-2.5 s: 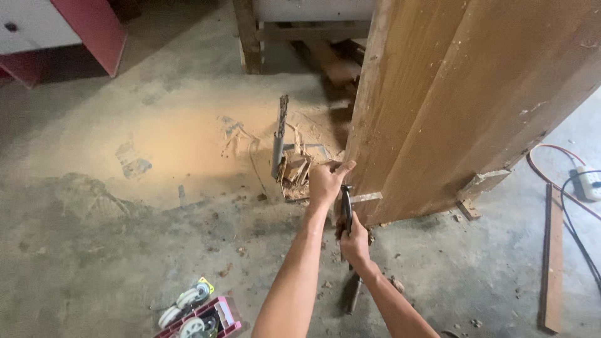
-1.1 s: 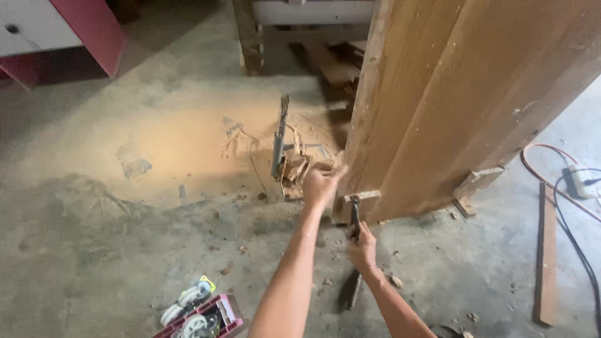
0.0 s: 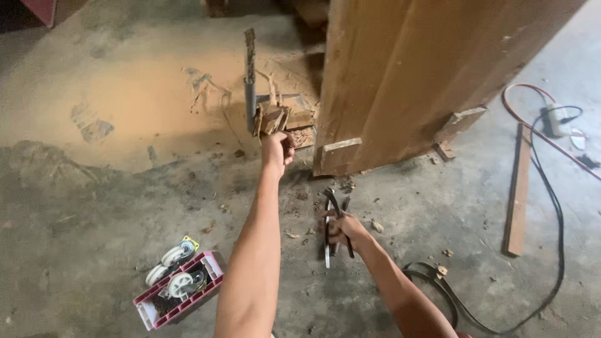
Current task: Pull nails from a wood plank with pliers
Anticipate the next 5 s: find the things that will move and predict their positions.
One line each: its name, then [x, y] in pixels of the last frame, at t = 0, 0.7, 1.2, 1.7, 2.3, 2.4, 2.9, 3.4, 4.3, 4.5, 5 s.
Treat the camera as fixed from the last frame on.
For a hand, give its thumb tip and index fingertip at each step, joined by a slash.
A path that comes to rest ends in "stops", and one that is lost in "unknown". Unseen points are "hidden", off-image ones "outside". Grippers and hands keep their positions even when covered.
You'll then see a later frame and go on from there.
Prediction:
black long-handled pincer pliers: [335, 221] [324, 201] [328, 198] [326, 201] [335, 193] [334, 194] [332, 193] [326, 189] stops
left hand: [290, 131]/[295, 138] [299, 139]/[304, 139] [303, 152]/[306, 157] [313, 180]/[316, 185] [314, 169]/[315, 177] [316, 167]/[316, 178] [319, 164]/[319, 174] [327, 167]/[321, 174] [319, 162]/[320, 173] [321, 165]/[320, 176] [325, 172]/[319, 176]
right hand: [330, 233]/[319, 214] [320, 217]/[311, 209] [327, 210]/[316, 203] [325, 217]/[316, 197] [331, 203]/[327, 189] [332, 201]/[331, 190] [323, 197]/[322, 197] [322, 195]/[319, 184] [318, 191]/[317, 198] [320, 195]/[320, 188] [312, 198]/[313, 189]

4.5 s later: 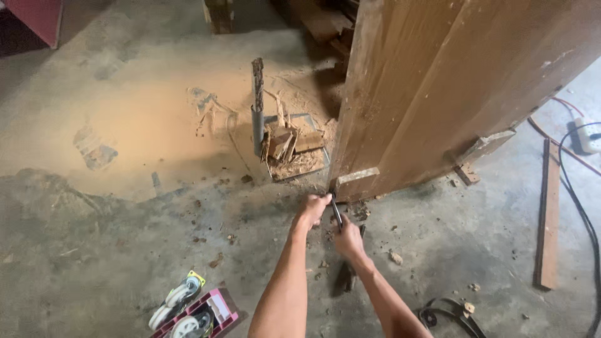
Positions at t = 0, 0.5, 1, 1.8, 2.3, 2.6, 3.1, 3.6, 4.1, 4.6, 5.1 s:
black long-handled pincer pliers: [340, 222] [337, 222] [339, 219] [344, 228] [420, 254] [501, 279] outside outside outside [599, 130] [579, 129]
left hand: [335, 193]/[333, 204] [340, 201]/[332, 203] [343, 205]/[331, 201] [340, 199]/[337, 200] [313, 169]/[311, 181] [298, 154]/[303, 162] [346, 119]/[331, 131] [341, 127]/[314, 154] stops
right hand: [334, 224]/[333, 215] [326, 227]/[326, 217] [334, 226]/[335, 216] [336, 232]/[337, 232] [408, 255]/[393, 253] [488, 289]/[500, 278] outside/[595, 166] outside/[577, 141] outside/[592, 132] outside/[587, 138] [590, 148]/[574, 145]

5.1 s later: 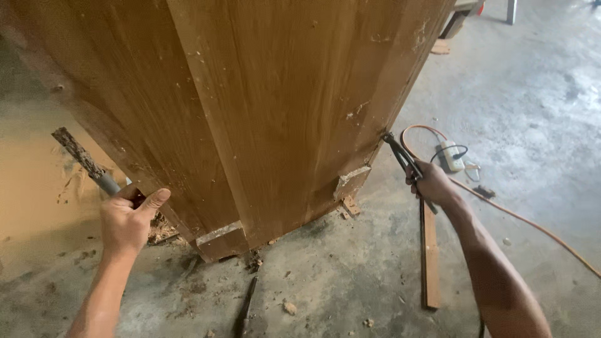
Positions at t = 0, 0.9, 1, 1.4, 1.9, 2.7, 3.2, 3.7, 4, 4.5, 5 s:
black long-handled pincer pliers: [408, 165] [418, 162] [417, 163] [387, 178] [339, 297] hidden hidden [313, 331] [418, 202] [471, 85] [480, 74]
left hand: [166, 192]/[139, 222] [166, 194]/[160, 193] [167, 196]/[159, 191] [166, 191]/[160, 196] [173, 188]/[156, 220] [266, 294]/[263, 304] [279, 300]/[274, 306] [251, 299]/[249, 311] [188, 287]/[187, 288] [139, 268]/[137, 265] [71, 196]/[99, 196]
right hand: [419, 181]/[408, 180] [423, 184]/[404, 174] [419, 184]/[408, 177] [376, 193]/[371, 182] [336, 296]/[324, 305] unknown

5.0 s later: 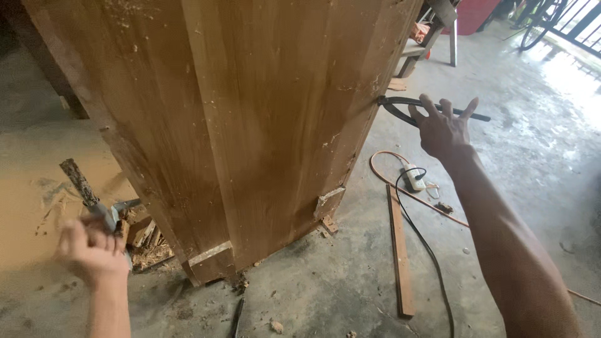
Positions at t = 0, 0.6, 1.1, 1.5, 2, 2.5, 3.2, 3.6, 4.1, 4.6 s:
black long-handled pincer pliers: [424, 111] [420, 122] [418, 122] [413, 130] [420, 118] [414, 123] [413, 126] [394, 131] [385, 139] [377, 143]
left hand: [71, 225]/[97, 224] [152, 195]/[153, 216] [148, 193]/[147, 203] [153, 197]/[152, 207] [149, 199]/[150, 207] [153, 201]/[153, 209] [151, 199]/[153, 209] [158, 199]/[159, 208] stops
right hand: [427, 131]/[405, 110] [421, 140]/[406, 125] [416, 139]/[412, 131] [409, 154]/[408, 135] [426, 144]/[422, 129] [422, 151]/[408, 122] [415, 143]/[409, 130] [395, 152]/[404, 145] [378, 164]/[384, 157] [364, 166]/[376, 160]

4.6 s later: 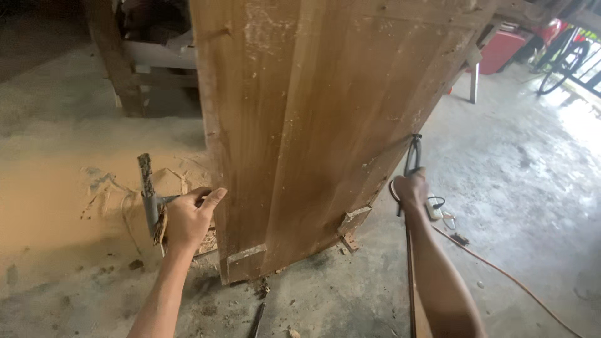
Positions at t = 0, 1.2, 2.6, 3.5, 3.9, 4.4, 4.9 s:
black long-handled pincer pliers: [413, 165] [437, 150] [412, 163] [368, 245] outside outside outside
left hand: [222, 193]/[219, 203] [222, 194]/[220, 203] [221, 193]/[215, 203] [226, 185]/[221, 195] [274, 278]/[278, 283] [290, 314]/[291, 324] [229, 273]/[220, 282]
right hand: [400, 185]/[410, 181] [443, 183]/[447, 148] [398, 173]/[411, 171] [353, 258]/[364, 239] outside outside outside

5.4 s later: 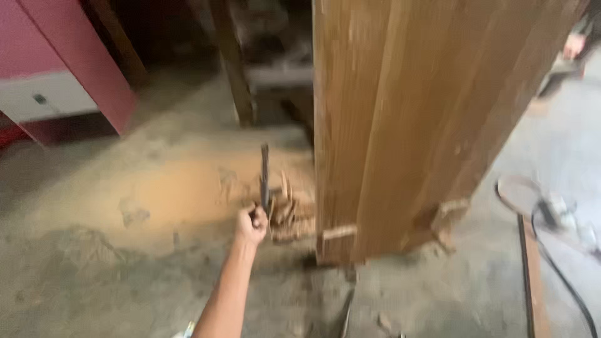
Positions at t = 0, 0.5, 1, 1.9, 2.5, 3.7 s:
black long-handled pincer pliers: [402, 335] [391, 278] [366, 254] [362, 246] [355, 246] hidden
left hand: [257, 202]/[259, 210] [288, 226]/[288, 222] [308, 253]/[313, 243] [304, 248]/[313, 244] [304, 250]/[311, 240] [295, 218]/[299, 212]
right hand: [383, 278]/[395, 269] [392, 298]/[388, 297] [361, 269]/[367, 249] [357, 260]/[358, 246] [342, 262]/[352, 255] [305, 244]/[303, 250]

